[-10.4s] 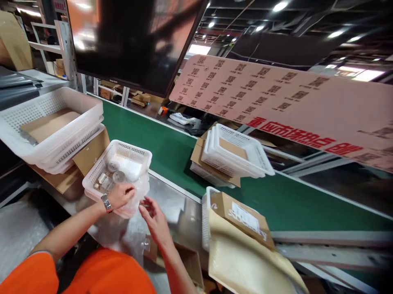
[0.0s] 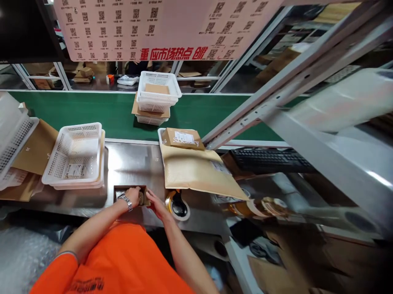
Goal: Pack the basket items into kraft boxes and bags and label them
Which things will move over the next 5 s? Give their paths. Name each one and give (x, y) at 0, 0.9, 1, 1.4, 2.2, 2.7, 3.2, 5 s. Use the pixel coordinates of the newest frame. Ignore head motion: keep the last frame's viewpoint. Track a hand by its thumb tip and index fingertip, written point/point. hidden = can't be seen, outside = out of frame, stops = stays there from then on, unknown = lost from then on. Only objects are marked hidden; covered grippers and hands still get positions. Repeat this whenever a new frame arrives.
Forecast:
small kraft box: (130, 195) (131, 197) (131, 197) (133, 197) (137, 198) (134, 198) (132, 204) (140, 202)
yellow tape dispenser: (178, 206) (178, 206) (178, 206) (178, 206) (167, 212) (148, 196) (142, 198) (178, 232)
right hand: (145, 192)/(142, 188) (138, 189)/(137, 192) (142, 185)/(138, 191) (143, 196)/(143, 190) (170, 211)/(168, 202) (155, 191)/(152, 190) (147, 198)/(146, 196) (175, 235)/(170, 223)

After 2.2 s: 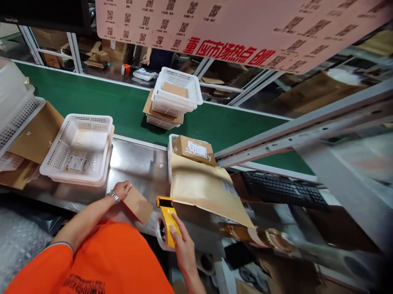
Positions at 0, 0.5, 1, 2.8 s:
yellow tape dispenser: (166, 224) (150, 204) (144, 205) (174, 247)
left hand: (132, 185)/(130, 192) (131, 181)/(131, 185) (135, 184)/(133, 195) (125, 203)/(136, 194)
right hand: (171, 225)/(169, 214) (160, 201)/(154, 197) (150, 207)/(147, 203) (173, 250)/(167, 235)

